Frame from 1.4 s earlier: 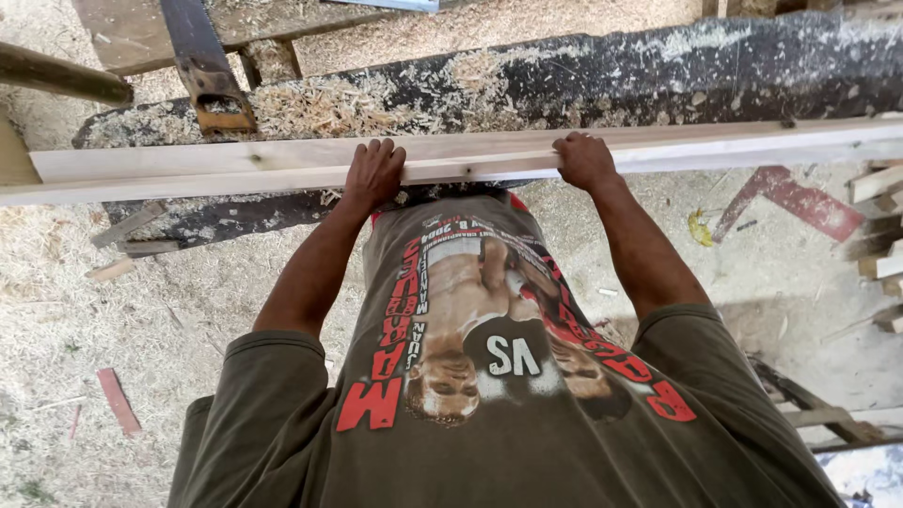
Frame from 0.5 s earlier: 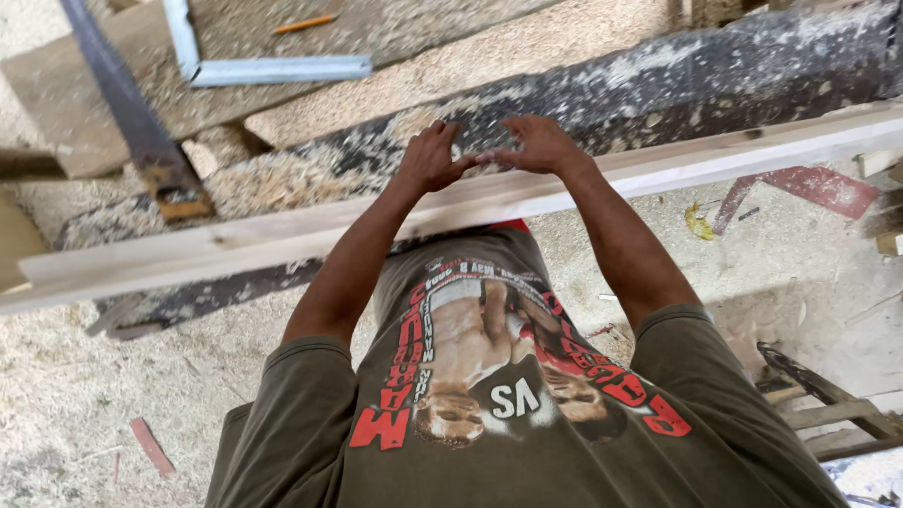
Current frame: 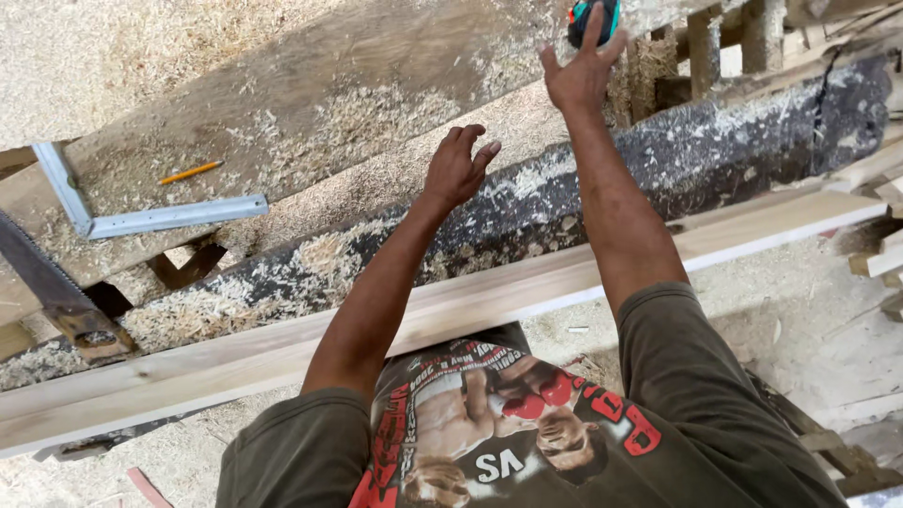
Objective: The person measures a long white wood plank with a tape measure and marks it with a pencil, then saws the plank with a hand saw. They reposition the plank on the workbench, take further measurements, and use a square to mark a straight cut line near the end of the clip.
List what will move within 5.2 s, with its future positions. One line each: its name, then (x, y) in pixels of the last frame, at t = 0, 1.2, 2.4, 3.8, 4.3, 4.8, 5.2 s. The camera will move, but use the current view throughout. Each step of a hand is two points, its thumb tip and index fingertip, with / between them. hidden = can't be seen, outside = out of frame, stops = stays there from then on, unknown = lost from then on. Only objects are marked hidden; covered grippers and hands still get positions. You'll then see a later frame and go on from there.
teal and orange tape measure: (593, 20) (78, 330) outside outside outside outside outside
orange pencil: (190, 172) (158, 179) (173, 412) (78, 430) (79, 436) (72, 428) (92, 421)
left hand: (522, 121)/(498, 104) (13, 344)/(40, 325) outside outside outside outside outside
right hand: (530, 26)/outside (53, 226)/(35, 209) outside outside outside outside outside

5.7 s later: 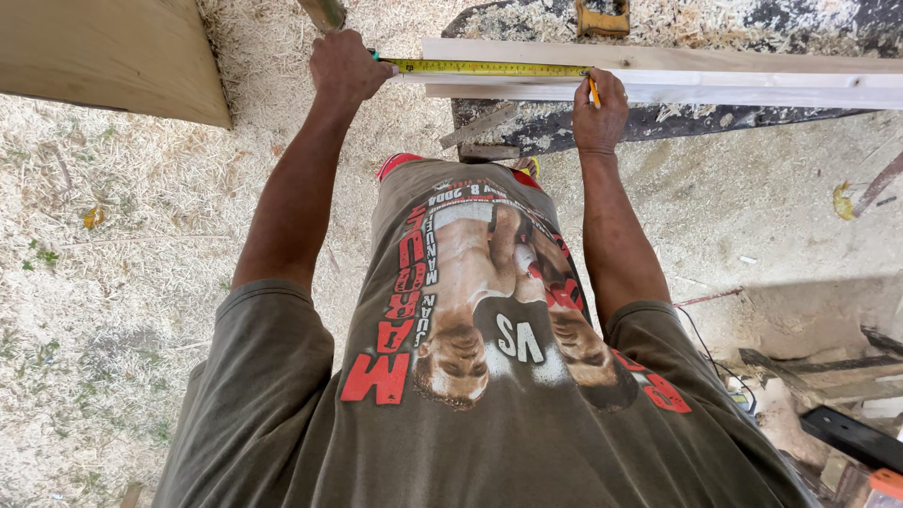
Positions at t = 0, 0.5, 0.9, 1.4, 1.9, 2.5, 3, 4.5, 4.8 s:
teal and orange tape measure: (372, 63) (373, 66) (378, 67) (379, 65) (377, 65) (409, 51) (591, 69) (603, 65) (603, 65)
orange pencil: (594, 92) (594, 94) (591, 98) (597, 99) (597, 96) (635, 92) (796, 90) stops
left hand: (406, 68)/(359, 58) (407, 70)/(361, 59) (411, 72)/(363, 61) (414, 70)/(367, 63) (415, 71)/(366, 61) (438, 57)/(392, 45) (616, 62)/(581, 51) stops
right hand: (584, 66)/(593, 54) (584, 69)/(591, 59) (583, 73)/(589, 63) (587, 70)/(596, 58) (589, 70)/(594, 60) (627, 62)/(634, 51) (788, 64)/(798, 59) stops

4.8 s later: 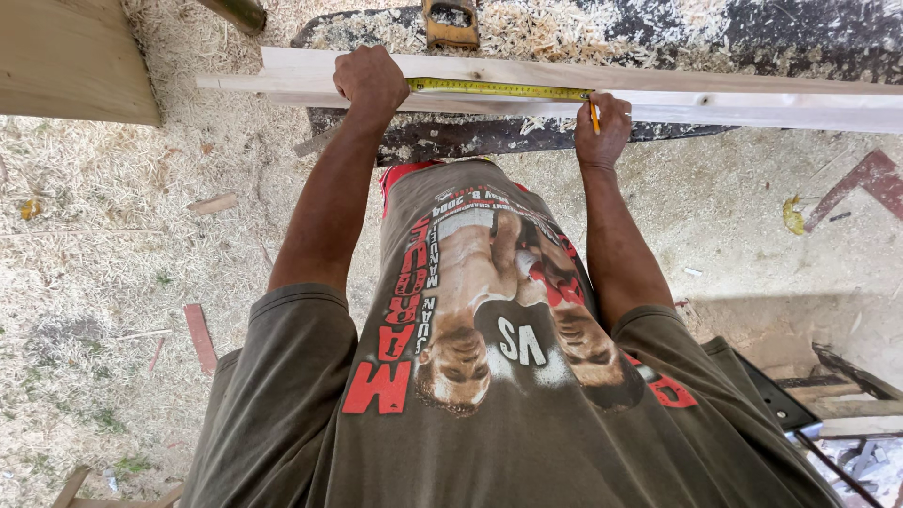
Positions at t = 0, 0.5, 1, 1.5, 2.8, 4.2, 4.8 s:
teal and orange tape measure: (395, 85) (398, 83) (400, 83) (532, 82) (596, 82) (592, 84) (639, 67)
orange pencil: (594, 116) (596, 113) (600, 121) (735, 119) (790, 105) (779, 114) (787, 178)
left hand: (408, 86)/(373, 74) (425, 88)/(379, 72) (420, 84)/(380, 66) (548, 77)/(518, 59) (606, 81)/(589, 64) (597, 89)/(569, 75) (640, 76)/(616, 55)
right hand: (586, 91)/(590, 85) (590, 88)/(594, 80) (594, 98)/(600, 91) (728, 91)/(738, 85) (784, 83)/(790, 77) (776, 93)/(783, 84) (792, 160)/(802, 154)

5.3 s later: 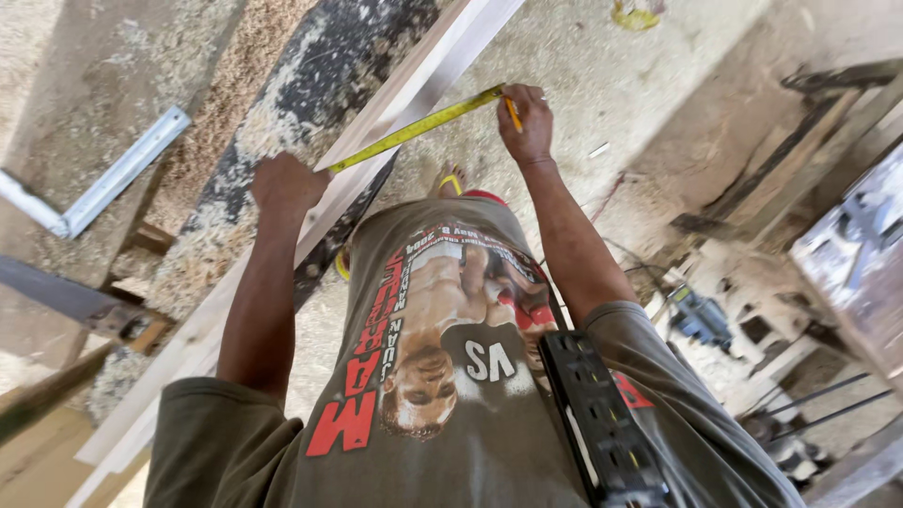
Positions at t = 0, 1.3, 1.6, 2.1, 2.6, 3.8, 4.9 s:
teal and orange tape measure: (310, 179) (333, 180) (334, 179) (336, 178) (336, 175) (349, 141) outside
orange pencil: (512, 114) (469, 28) (470, 26) (468, 27) (471, 29) (520, 26) outside
left hand: (333, 176)/(299, 182) (328, 176)/(311, 181) (329, 181)/(316, 181) (327, 181)/(318, 181) (328, 176)/(317, 184) (340, 138)/(336, 137) outside/(425, 18)
right hand: (502, 96)/(503, 86) (449, 26)/(447, 19) (451, 23)/(451, 19) (449, 23)/(448, 18) (454, 26)/(452, 23) (504, 14)/(501, 6) outside

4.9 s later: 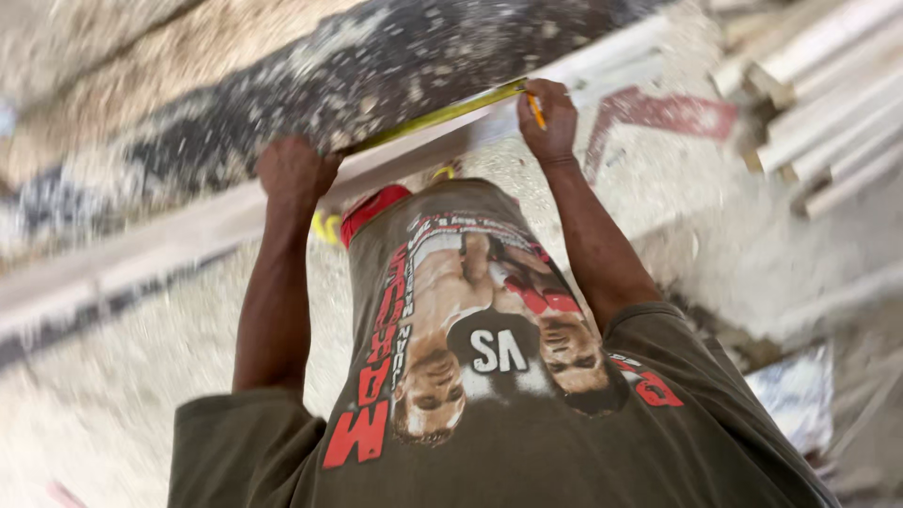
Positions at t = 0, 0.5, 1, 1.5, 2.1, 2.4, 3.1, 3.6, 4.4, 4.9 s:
long narrow white wood plank: (388, 162) (388, 162) (388, 162) (388, 162) (388, 162) (388, 162) (388, 162) (388, 162) (388, 162) (351, 170)
teal and orange tape measure: (327, 159) (301, 186) (302, 189) (304, 189) (307, 187) (304, 186) (303, 189) (305, 187) (304, 167) (316, 122)
orange pencil: (536, 111) (501, 110) (498, 108) (500, 109) (502, 109) (500, 112) (501, 127) (502, 127) (439, 148) (385, 155)
left hand: (337, 159)/(307, 157) (305, 172)/(285, 173) (291, 172)/(278, 164) (289, 171)/(280, 164) (298, 165)/(287, 173) (298, 167)/(285, 171) (298, 172)/(286, 176) (301, 170)/(287, 174) (335, 145)/(302, 165) (347, 119)/(316, 94)
right hand: (523, 92)/(526, 81) (485, 97)/(485, 87) (483, 94)/(483, 91) (484, 95)/(483, 92) (487, 95)/(486, 92) (484, 97)/(483, 92) (483, 105)/(483, 100) (489, 112)/(489, 107) (424, 131)/(421, 120) (395, 181)/(383, 143)

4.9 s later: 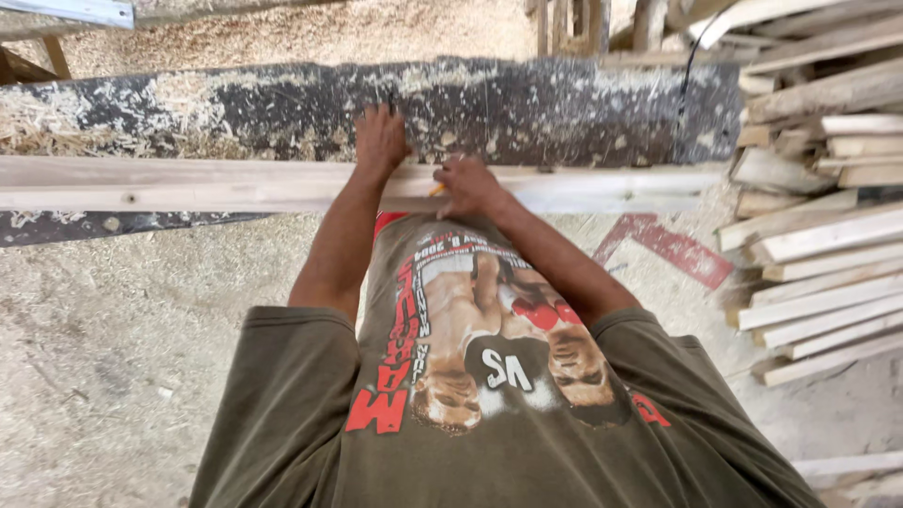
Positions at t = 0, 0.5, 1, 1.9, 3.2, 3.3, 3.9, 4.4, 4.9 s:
long narrow white wood plank: (402, 189) (388, 187) (353, 186) (280, 186) (237, 428) (217, 451) outside outside outside
teal and orange tape measure: (395, 138) (382, 132) (365, 139) (365, 139) (365, 139) (365, 139) (365, 139) hidden hidden
orange pencil: (437, 189) (439, 189) (439, 177) (364, 185) (331, 382) (304, 398) outside outside outside
left hand: (418, 146)/(401, 115) (410, 147)/(383, 117) (355, 187)/(320, 172) (220, 185)/(227, 177) (210, 432)/(218, 432) (193, 459)/(202, 458) outside outside outside
right hand: (437, 214)/(440, 178) (448, 194)/(443, 182) (455, 186)/(447, 177) (364, 192)/(361, 167) (326, 396)/(328, 381) (303, 411)/(302, 397) outside outside outside

